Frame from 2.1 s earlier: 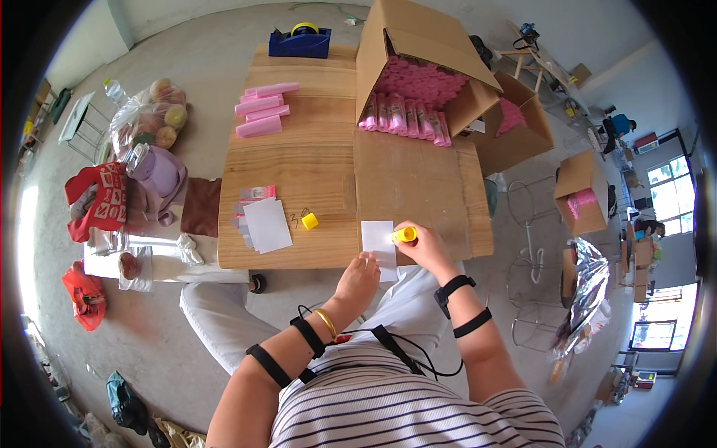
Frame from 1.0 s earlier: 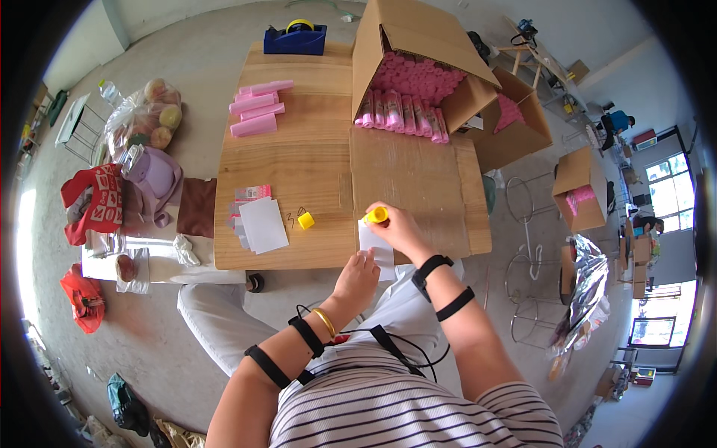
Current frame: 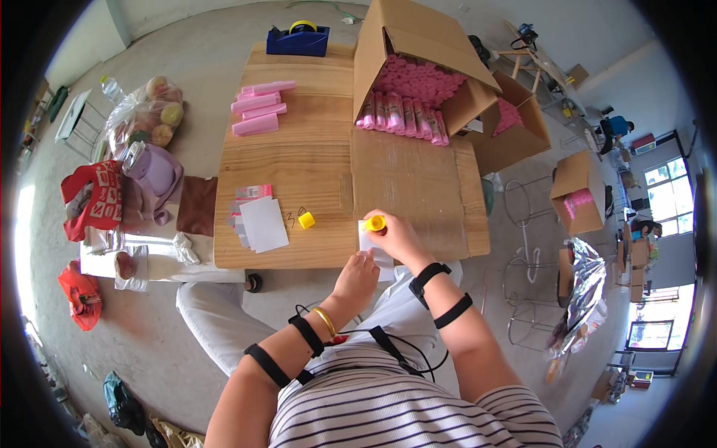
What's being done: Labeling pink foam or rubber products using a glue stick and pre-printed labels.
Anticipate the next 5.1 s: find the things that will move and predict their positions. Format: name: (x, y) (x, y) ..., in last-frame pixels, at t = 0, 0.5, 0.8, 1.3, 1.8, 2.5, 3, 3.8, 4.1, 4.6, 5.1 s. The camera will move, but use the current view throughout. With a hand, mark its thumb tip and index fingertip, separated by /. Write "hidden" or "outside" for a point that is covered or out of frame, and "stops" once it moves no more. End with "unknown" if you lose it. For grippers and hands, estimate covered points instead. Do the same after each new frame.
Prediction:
yellow glue stick: (374, 224) (372, 233) (370, 233) (385, 231) (402, 227) (368, 218) (365, 212) (387, 222) (369, 233) (385, 239) (407, 212)
right hand: (370, 230)/(373, 221) (369, 240)/(371, 229) (365, 240)/(368, 228) (379, 239)/(380, 227) (396, 231)/(398, 222) (366, 224)/(366, 214) (363, 218)/(366, 208) (379, 228)/(382, 220) (366, 239)/(368, 228) (379, 248)/(380, 235) (398, 218)/(400, 209)

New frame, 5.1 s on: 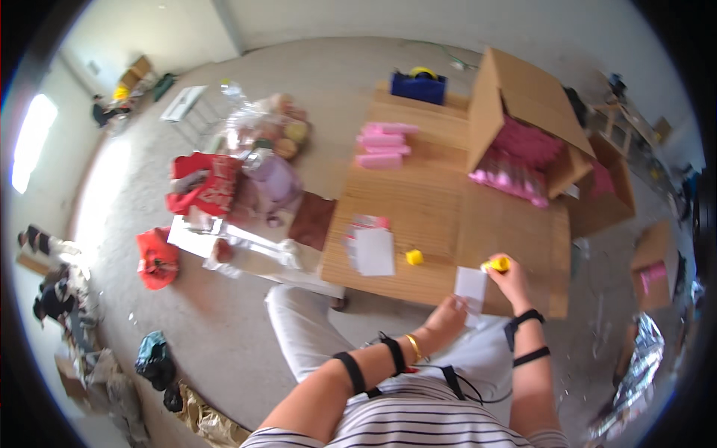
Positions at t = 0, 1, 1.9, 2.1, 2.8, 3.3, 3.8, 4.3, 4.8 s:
yellow glue stick: (496, 264) (482, 265) (497, 259) (476, 271) (460, 283) (511, 279) (503, 285) (447, 252) (434, 245)
left hand: (452, 325)/(455, 312) (446, 329)/(453, 309) (445, 330)/(454, 308) (445, 330)/(453, 308) (450, 327)/(454, 309) (451, 328)/(454, 309) (471, 303)/(470, 285) (406, 270)/(402, 259) (366, 270)/(364, 262)
right hand: (487, 268)/(491, 260) (469, 269)/(474, 263) (485, 264)/(489, 258) (467, 276)/(469, 267) (452, 289)/(455, 279) (503, 283)/(504, 274) (513, 286)/(491, 284) (433, 266)/(440, 257) (433, 259)/(440, 245)

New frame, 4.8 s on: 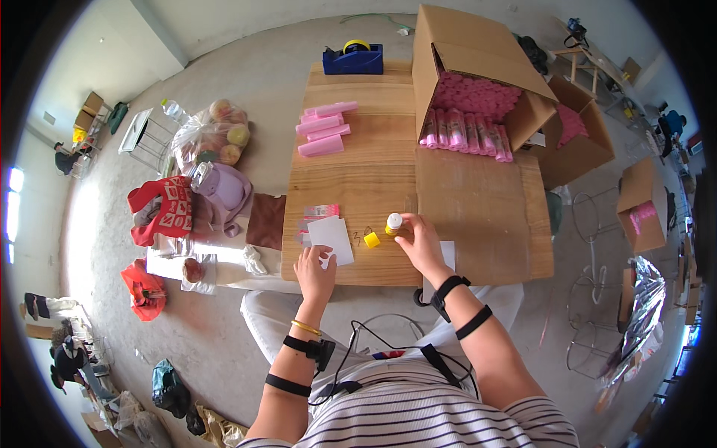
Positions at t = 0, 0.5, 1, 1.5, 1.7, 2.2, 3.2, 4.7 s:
pink roll: (320, 146) (320, 146) (320, 146) (319, 147) (332, 153) (346, 234) (370, 299) (433, 322)
left hand: (333, 259)/(329, 252) (335, 254)/(330, 247) (352, 250)/(349, 242) (311, 159)/(307, 145) (322, 163)/(317, 151) (345, 245)/(348, 242) (350, 271)/(373, 253) (422, 327)/(426, 308)
right hand: (400, 237)/(404, 221) (450, 274)/(456, 265) (464, 224)/(468, 219) (452, 258)/(452, 255) (451, 259)/(452, 257) (410, 230)/(405, 225) (384, 327)/(399, 288) (433, 325)/(433, 308)

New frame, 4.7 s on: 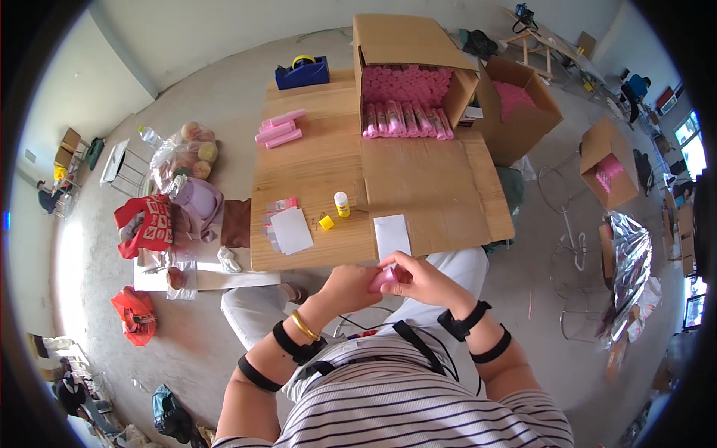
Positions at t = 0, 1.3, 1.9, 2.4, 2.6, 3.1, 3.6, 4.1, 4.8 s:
white-backed printed label: (392, 237) (392, 237) (393, 240) (390, 246) (392, 245) (391, 219) (354, 224) (319, 243) (290, 254)
pink roll: (382, 279) (438, 248) (434, 232) (427, 233) (425, 234) (414, 224) (359, 239) (324, 258) (301, 258)
left hand: (381, 293)/(382, 275) (383, 277)/(374, 265) (383, 262)/(384, 270) (378, 263)/(377, 266) (383, 252)/(384, 253) (385, 231)/(383, 227) (358, 264)/(362, 247) (332, 262)/(338, 250) (302, 254)/(306, 246)
right hand: (385, 283)/(385, 271) (452, 256)/(448, 257) (454, 240)/(450, 242) (447, 241)/(443, 243) (446, 242)/(441, 244) (443, 232)/(436, 232) (401, 231)/(395, 235) (363, 237)/(376, 242) (348, 242)/(349, 235)

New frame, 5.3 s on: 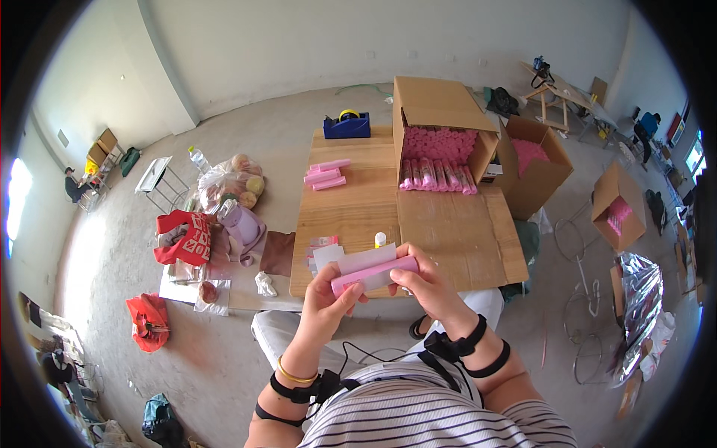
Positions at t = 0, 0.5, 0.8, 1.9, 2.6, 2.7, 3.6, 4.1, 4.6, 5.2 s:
white-backed printed label: (369, 267) (377, 279) (376, 282) (375, 294) (379, 300) (383, 299) (388, 294) (388, 297) (388, 297) (381, 296)
pink roll: (374, 276) (377, 278) (376, 282) (375, 293) (379, 298) stops
left hand: (360, 281)/(358, 269) (357, 279)/(359, 280) (358, 285)/(355, 286) (354, 291)/(358, 289) (363, 294)/(362, 291) (368, 293)/(367, 290) (367, 290)/(373, 288) (369, 302)/(370, 303) (373, 307)/(365, 298) (362, 291)/(354, 279)
right hand: (393, 271)/(389, 264) (395, 275)/(397, 273) (393, 281)/(393, 278) (395, 293)/(387, 285) (400, 295)/(391, 290) (405, 294)/(396, 288) (414, 287)/(401, 283) (417, 293)/(404, 293) (411, 303)/(402, 294) (401, 301)/(387, 286)

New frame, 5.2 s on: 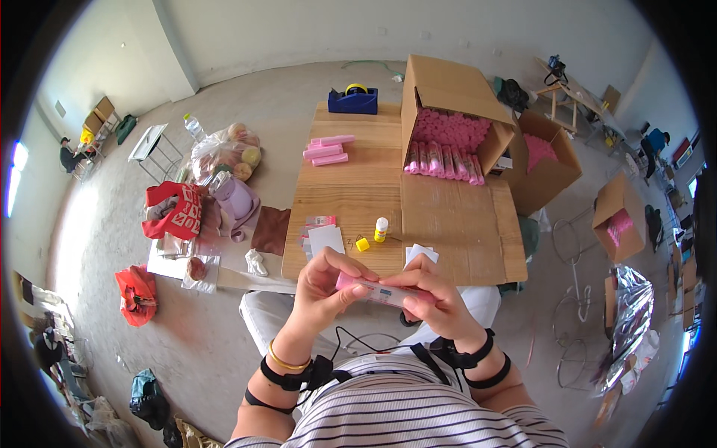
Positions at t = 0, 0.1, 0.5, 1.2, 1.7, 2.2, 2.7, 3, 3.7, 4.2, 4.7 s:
yellow glue stick: (381, 230) (381, 230) (381, 230) (381, 230) (381, 230) (381, 230) (383, 225) (367, 254) (399, 255) (396, 242) (387, 234)
white-backed printed label: (384, 293) (384, 292) (378, 273) (371, 284) (367, 284) (354, 273) (327, 261) (333, 258) (343, 276) (327, 251) (331, 248)
pink roll: (384, 293) (384, 291) (378, 273) (371, 281) (369, 282) (354, 273) (327, 261) (333, 258) (343, 276) (327, 251) (331, 248)
left hand: (365, 288)/(355, 273) (362, 284)/(346, 264) (351, 249)/(334, 225) (354, 249)/(384, 267) (354, 250)/(383, 269) (335, 240)/(368, 255) (316, 240)/(344, 235) (315, 240)/(345, 232) (327, 253)/(362, 243) (306, 234)/(332, 230) (311, 235)/(335, 233)
right hand: (404, 300)/(391, 282) (401, 302)/(389, 283) (387, 297)/(404, 280) (373, 257)/(386, 241) (366, 261)/(379, 238) (381, 268)/(400, 213) (378, 235)/(385, 228) (355, 269)/(354, 246) (380, 265)/(386, 233) (372, 261)/(378, 246) (381, 244)/(389, 238)

